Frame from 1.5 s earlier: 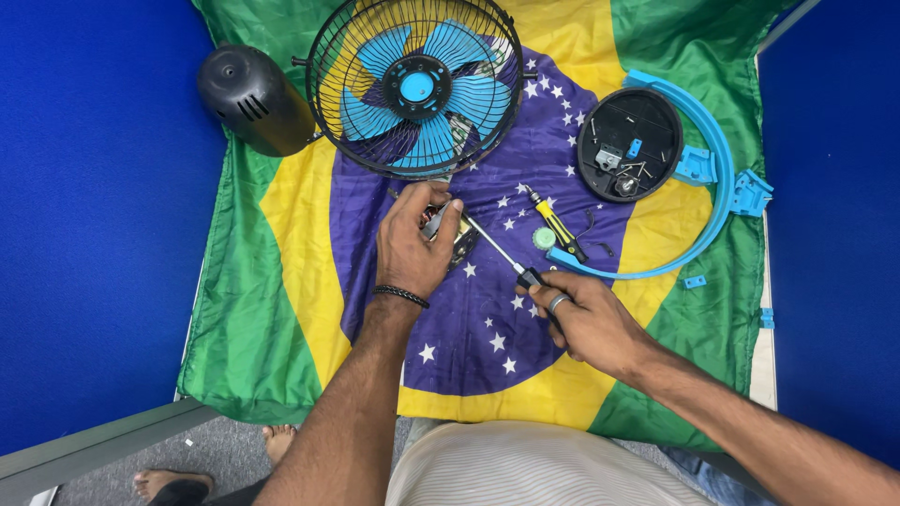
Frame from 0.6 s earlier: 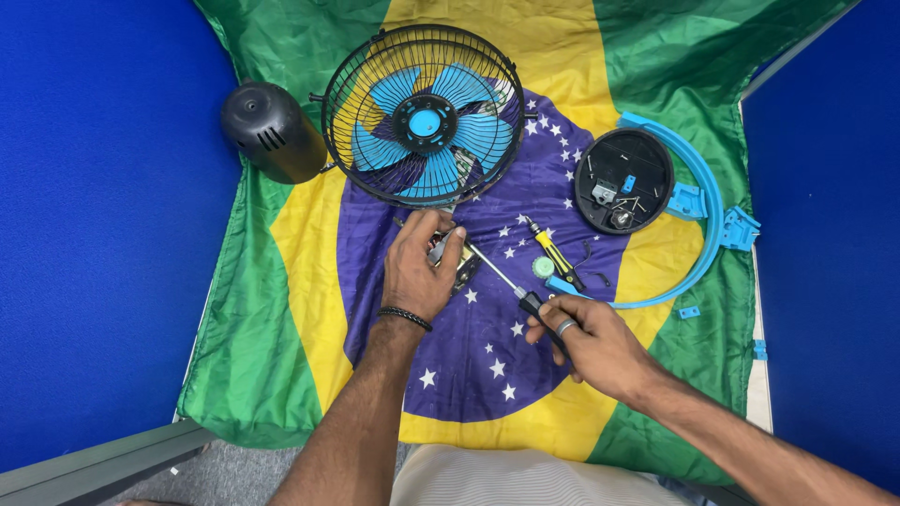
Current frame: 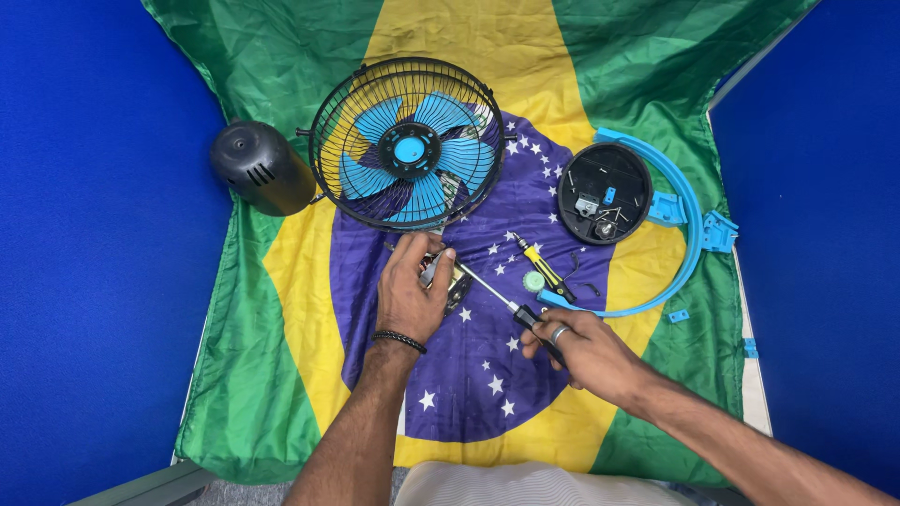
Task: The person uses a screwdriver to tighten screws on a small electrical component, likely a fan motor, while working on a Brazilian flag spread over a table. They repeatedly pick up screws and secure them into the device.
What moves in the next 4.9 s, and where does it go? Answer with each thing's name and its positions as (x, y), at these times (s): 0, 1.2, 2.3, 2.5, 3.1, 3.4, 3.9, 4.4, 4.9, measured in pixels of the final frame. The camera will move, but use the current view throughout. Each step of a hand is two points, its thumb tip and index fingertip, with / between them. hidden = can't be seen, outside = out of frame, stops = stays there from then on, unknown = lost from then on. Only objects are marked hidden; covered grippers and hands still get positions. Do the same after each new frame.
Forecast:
right hand: (544, 329)/(528, 343) (538, 329)/(543, 337) (529, 344)/(550, 329) (532, 338)/(550, 327) (523, 350)/(534, 348) (534, 338)/(541, 346) (532, 345)/(539, 341) (532, 336)/(533, 346) (530, 346)/(545, 340)

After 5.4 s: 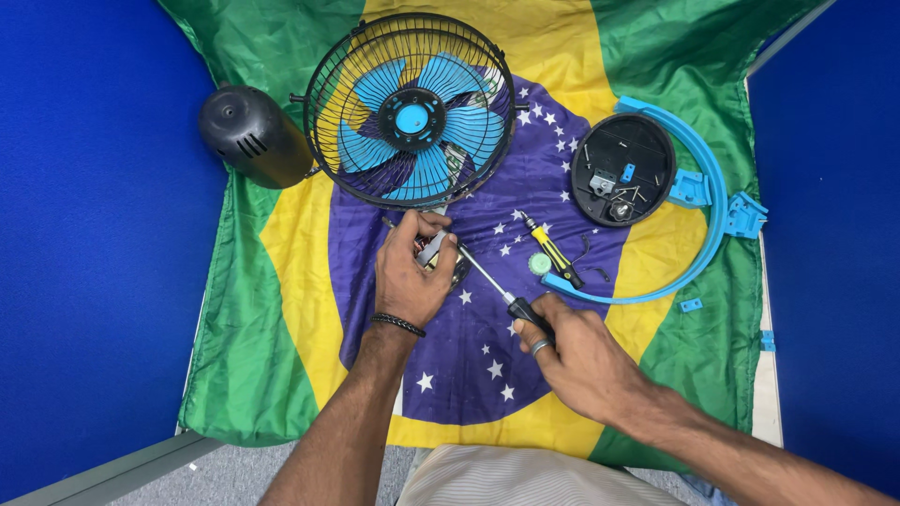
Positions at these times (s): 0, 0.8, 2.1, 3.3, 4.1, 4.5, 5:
black-handled screwdriver: (513, 302) (513, 302) (515, 301) (511, 296) (522, 296) (539, 300) (591, 278)
metal fan motor: (442, 254) (440, 254) (440, 254) (439, 249) (448, 250) (452, 249) (471, 262)
left hand: (450, 237)/(431, 240) (452, 238)/(435, 228) (452, 243)/(438, 236) (454, 238)/(436, 233) (458, 233)/(446, 230) (474, 238)/(453, 226) (492, 281)/(473, 231)
right hand: (519, 323)/(531, 324) (522, 339)/(529, 326) (529, 309)/(523, 331) (523, 309)/(519, 330) (525, 319)/(539, 321) (539, 324)/(552, 339) (591, 312)/(612, 300)

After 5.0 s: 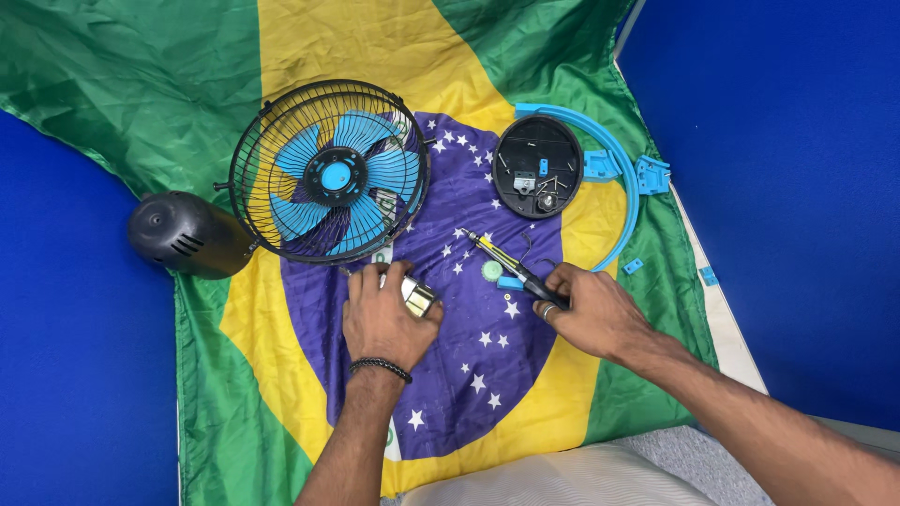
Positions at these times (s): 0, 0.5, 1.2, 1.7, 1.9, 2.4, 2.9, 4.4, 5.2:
black-handled screwdriver: (526, 278) (525, 296) (516, 308) (505, 311) (498, 314) (491, 316) (503, 316) stops
metal fan motor: (412, 295) (416, 288) (400, 285) (393, 299) stops
small metal screw: hidden hidden hidden hidden hidden hidden hidden (545, 170) (422, 306)
left hand: (437, 308)/(405, 265) (435, 307)/(400, 264) (425, 302)/(383, 257) (419, 309)/(385, 275) (422, 309)/(391, 279) (403, 304)/(388, 280) (392, 294)/(383, 275) (402, 288)/(378, 272) (393, 286)/(383, 265)
right hand: (537, 309)/(554, 292) (541, 318)/(551, 293) (539, 328)/(548, 300) (532, 289)/(547, 289) (527, 286)/(539, 285) (524, 283)/(535, 281) (528, 198)/(529, 192) (548, 161)/(553, 162) (423, 312)/(436, 303)

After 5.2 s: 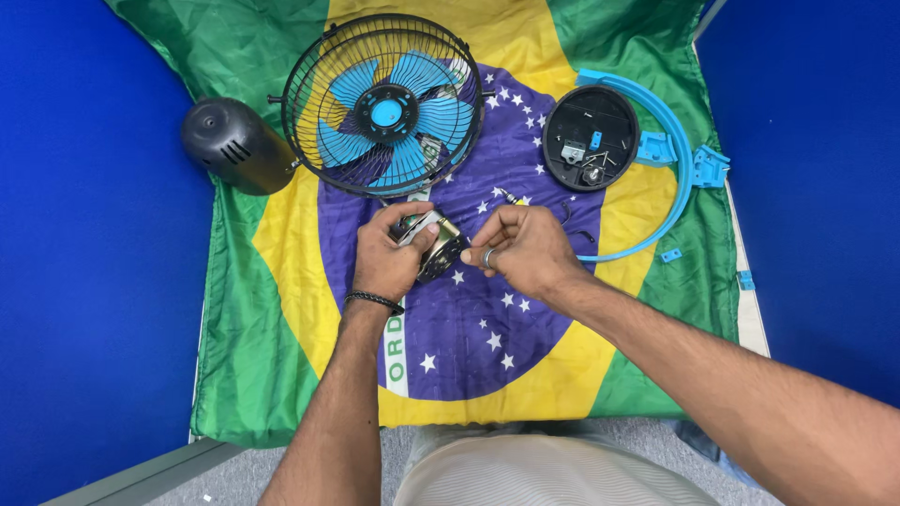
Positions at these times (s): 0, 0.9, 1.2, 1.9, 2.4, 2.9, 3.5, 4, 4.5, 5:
small metal screw: (463, 252) (450, 225) (448, 223) (449, 226) (445, 226) (444, 228) hidden hidden hidden hidden
left hand: (437, 229)/(430, 207) (435, 235)/(432, 210) (435, 236)/(432, 213) (438, 234)/(433, 213) (439, 233)/(428, 215) (439, 236)/(430, 216) (449, 241)/(435, 216) (456, 253)/(441, 223) stops
right hand: (462, 257)/(477, 251) (471, 236)/(457, 228) (479, 236)/(458, 230) (458, 229)/(457, 223) (467, 229)/(457, 225) (459, 234)/(458, 223) (455, 233)/(449, 213) (464, 243)/(455, 232) (490, 232)/(481, 232) (571, 150)/(580, 146)

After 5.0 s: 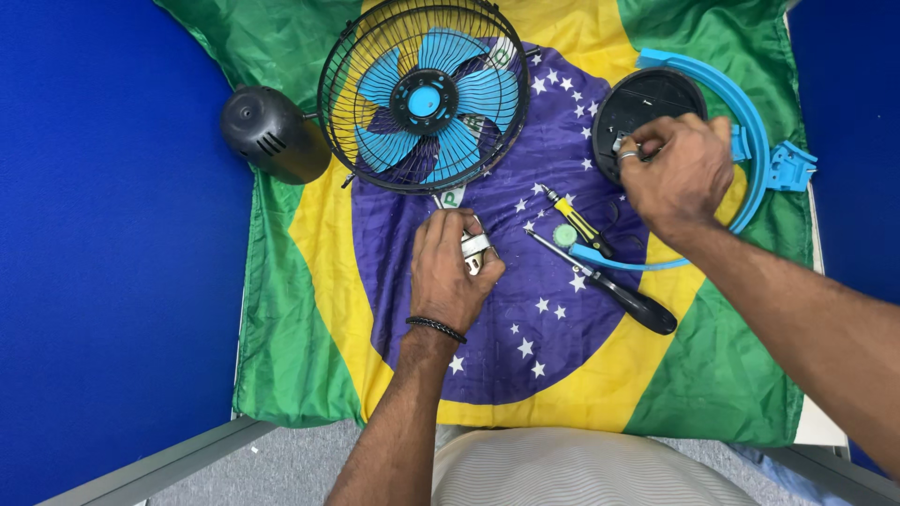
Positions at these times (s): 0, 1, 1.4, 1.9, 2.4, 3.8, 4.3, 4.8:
right hand: (627, 145)/(637, 141) (492, 223)/(488, 213) (487, 232)/(486, 229) (498, 230)/(491, 229) (494, 229)/(496, 231) (491, 231)/(501, 231) (489, 233)/(504, 232) (494, 232)/(510, 238)

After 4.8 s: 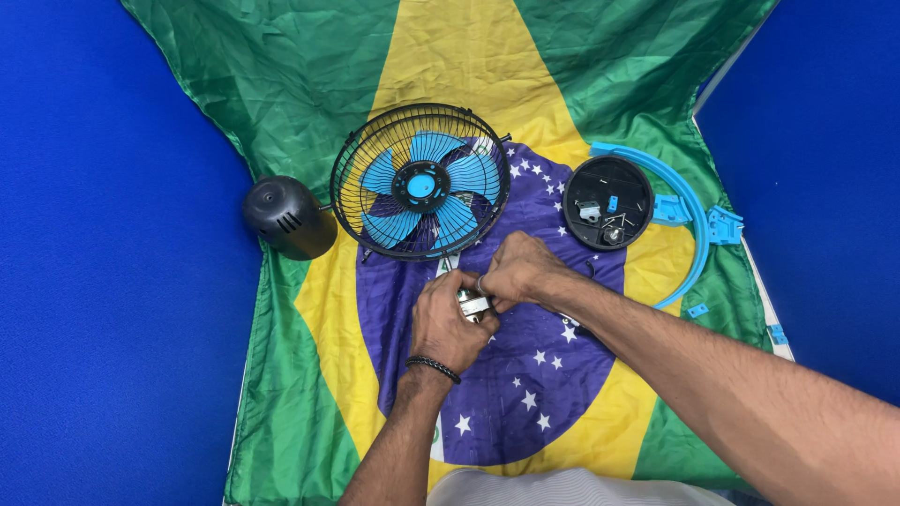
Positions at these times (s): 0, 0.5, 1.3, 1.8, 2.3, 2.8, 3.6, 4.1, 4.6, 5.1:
left hand: (490, 315)/(474, 289) (493, 315)/(478, 284) (491, 314)/(472, 271) (491, 313)/(469, 269) (491, 315)/(470, 279) (489, 314)/(470, 292) (486, 306)/(467, 286) (487, 305)/(461, 266) (487, 312)/(461, 273) (489, 317)/(466, 273)

